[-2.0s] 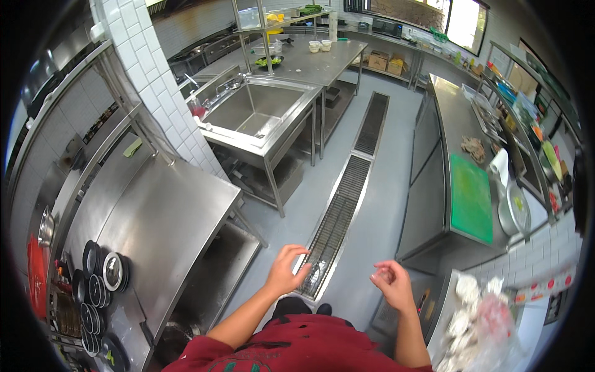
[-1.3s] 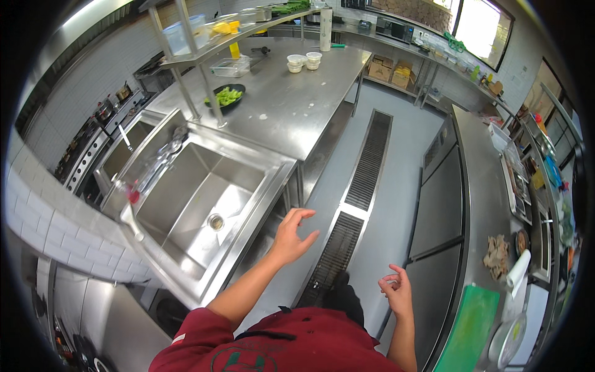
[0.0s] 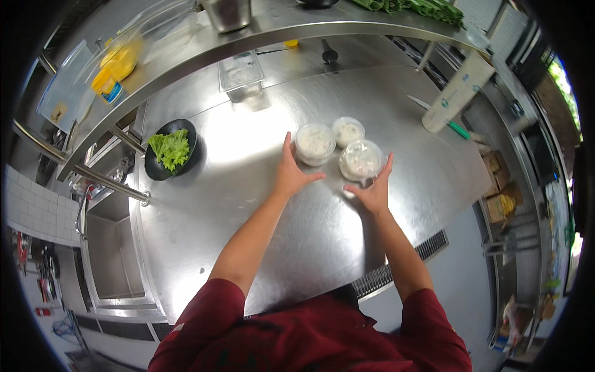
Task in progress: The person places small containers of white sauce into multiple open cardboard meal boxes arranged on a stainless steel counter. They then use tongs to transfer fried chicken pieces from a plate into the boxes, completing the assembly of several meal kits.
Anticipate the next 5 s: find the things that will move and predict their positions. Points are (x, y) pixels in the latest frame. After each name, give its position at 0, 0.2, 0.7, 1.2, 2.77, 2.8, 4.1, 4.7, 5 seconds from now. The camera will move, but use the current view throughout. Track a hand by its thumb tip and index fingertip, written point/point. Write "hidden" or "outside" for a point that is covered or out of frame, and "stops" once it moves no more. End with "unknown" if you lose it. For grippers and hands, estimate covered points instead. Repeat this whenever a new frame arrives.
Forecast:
clear lidded container of white sauce: (315, 141) (314, 142) (306, 154) (186, 315) hidden hidden hidden hidden hidden
clear lidded container of white sauce: (362, 158) (360, 161) (352, 167) (250, 241) (77, 355) (77, 355) hidden hidden hidden
clear lidded container of white sauce: (350, 172) (344, 173) (341, 179) (246, 255) (85, 359) (84, 359) hidden hidden hidden
left hand: (322, 176)/(284, 135) (324, 172)/(282, 137) (320, 179)/(273, 152) (231, 307)/(173, 304) unknown
right hand: (344, 188)/(392, 156) (342, 187)/(383, 152) (341, 190)/(371, 147) (259, 264)/(265, 193) (87, 360)/(71, 347) (87, 360)/(70, 347) unknown

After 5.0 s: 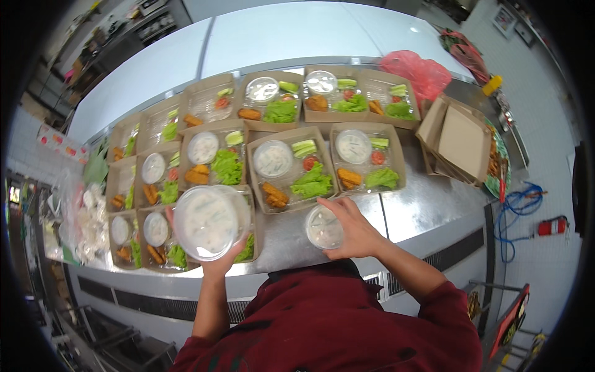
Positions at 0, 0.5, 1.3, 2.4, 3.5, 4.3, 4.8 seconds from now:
clear lidded container of white sauce: (206, 223) (195, 237) (231, 232) (204, 94) (199, 97) stops
clear lidded container of white sauce: (239, 216) (224, 227) hidden (174, 229) (155, 194) (160, 119) (154, 122)
clear lidded container of white sauce: (325, 227) (381, 79) (372, 88) stops
left hand: (246, 234)/(170, 208) (236, 241)/(204, 225) (260, 247)/(199, 223) (201, 244)/(140, 228) (181, 207)/(119, 183) (139, 302)/(122, 311) (174, 300)/(158, 302)
right hand: (330, 252)/(323, 198) (378, 98)/(382, 63) (307, 161)/(281, 114) (211, 105)/(201, 82) (177, 196)/(138, 196) (165, 129)/(156, 108) (263, 172)/(265, 143)

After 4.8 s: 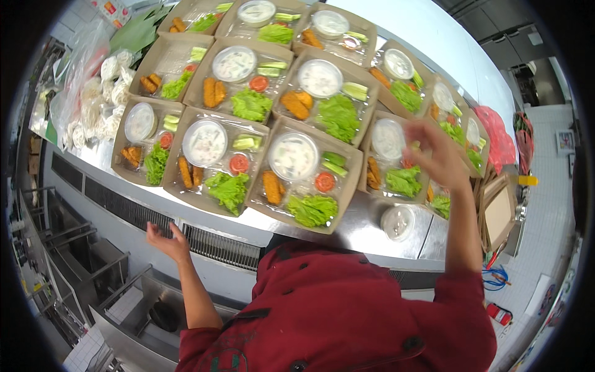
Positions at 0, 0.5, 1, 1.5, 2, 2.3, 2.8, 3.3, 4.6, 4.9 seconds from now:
clear lidded container of white sauce: (398, 221) (398, 221) (400, 213) (195, 57) (183, 53) (200, 46) hidden hidden hidden hidden
brown cleaning cloth: hidden hidden hidden (50, 101) (50, 101) (50, 101) (50, 101) (50, 101) (26, 150) (25, 213)
left hand: (170, 227)/(150, 224) (222, 240)/(208, 228) (191, 249)/(177, 242) (148, 244)/(137, 240) (151, 271)/(141, 270) (137, 255)/(130, 255) (88, 240)/(84, 240) (80, 251)/(78, 253) (32, 214)/(32, 215) (30, 226)/(29, 227)
right hand: (399, 158)/(404, 128) (376, 232)/(409, 196) (389, 233)/(410, 179) (201, 78)/(188, 32) (187, 65)/(175, 38) (211, 58)/(198, 27) (66, 56)/(70, 41) (40, 123)/(42, 113) (29, 149)/(29, 146) (26, 212)/(25, 211)

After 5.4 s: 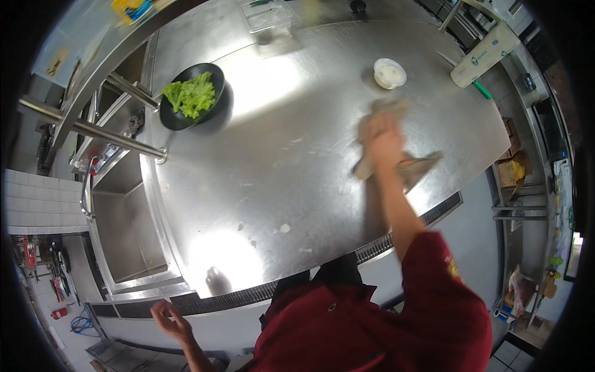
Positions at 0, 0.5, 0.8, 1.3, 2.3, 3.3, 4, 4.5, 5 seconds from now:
clear lidded container of white sauce: (390, 73) (390, 73) (390, 73) (363, 105) outside (125, 360) (116, 364) outside outside
brown cleaning cloth: (390, 149) (420, 149) (459, 138) (423, 109) (203, 168) hidden hidden hidden hidden
left hand: (167, 301)/(165, 297) (366, 112)/(339, 69) (398, 93)/(371, 54) (375, 135)/(322, 80) outside (127, 357)/(125, 370) (117, 367)/(123, 368) outside outside
right hand: (362, 136)/(375, 124) (416, 153)/(414, 138) (452, 135)/(460, 126) (407, 97)/(413, 88) (185, 178)/(181, 161) (122, 354)/(124, 350) (113, 363)/(114, 362) outside outside

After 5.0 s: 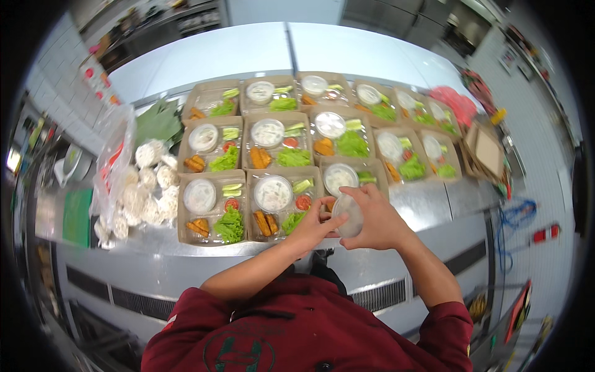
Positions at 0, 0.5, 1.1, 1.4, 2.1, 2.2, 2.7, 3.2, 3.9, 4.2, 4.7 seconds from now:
clear lidded container of white sauce: (347, 215) (260, 97) (206, 101) stops
metal tongs with red handles: hidden hidden hidden hidden (508, 185) (508, 185) (508, 185) (502, 183) (502, 180) (514, 176) (471, 166)
fried chicken piece: hidden hidden hidden hidden hidden hidden hidden hidden hidden (505, 158) (449, 158)
left hand: (342, 214)/(334, 202) (208, 221)/(192, 211) (184, 306)/(174, 307) (200, 312)/(193, 313) (292, 267)/(283, 270) (340, 254)/(330, 254) (457, 225)/(454, 221) (478, 210)/(474, 206) (483, 215)/(478, 211) (479, 212)/(475, 206) (443, 174)/(438, 167)
right hand: (345, 243)/(345, 189) (261, 116)/(251, 85) (206, 112)/(204, 91) (206, 108)/(212, 85) (451, 247)/(449, 243) (465, 250)/(463, 248) (503, 213)/(503, 213) (497, 188)/(504, 184) (501, 185)/(501, 181) (513, 181)/(510, 180) (479, 176)/(474, 170)

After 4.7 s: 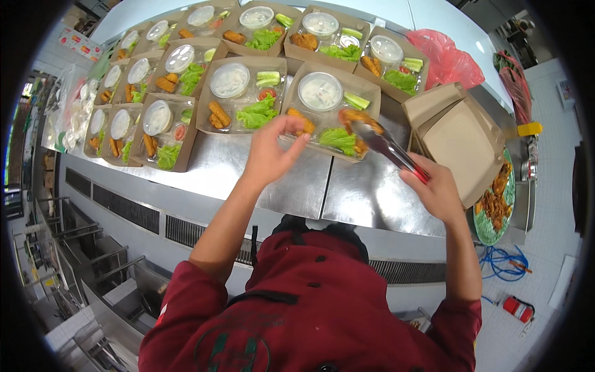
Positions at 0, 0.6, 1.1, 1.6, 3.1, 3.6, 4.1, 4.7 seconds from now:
metal tongs with red handles: (390, 151) (369, 143) (414, 157) (501, 233) (498, 208) (516, 230) (463, 71) (425, 75)
fried chicken piece: (359, 121) (334, 135) stops
fried chicken piece: hidden hidden hidden hidden (489, 194) (516, 194) (429, 65) (396, 91)
left hand: (308, 140)/(303, 125) (324, 140)/(324, 127) (328, 140)/(329, 124) (390, 164)/(393, 150) (431, 179)/(434, 169) (378, 113)/(377, 103) (374, 60)/(375, 51) (386, 81)/(388, 78)
right hand: (407, 178)/(410, 164) (387, 164)/(391, 139) (419, 187)/(429, 163) (494, 250)/(504, 243) (492, 222)/(500, 218) (515, 231)/(510, 234) (480, 82)/(485, 92) (439, 77)/(444, 82)

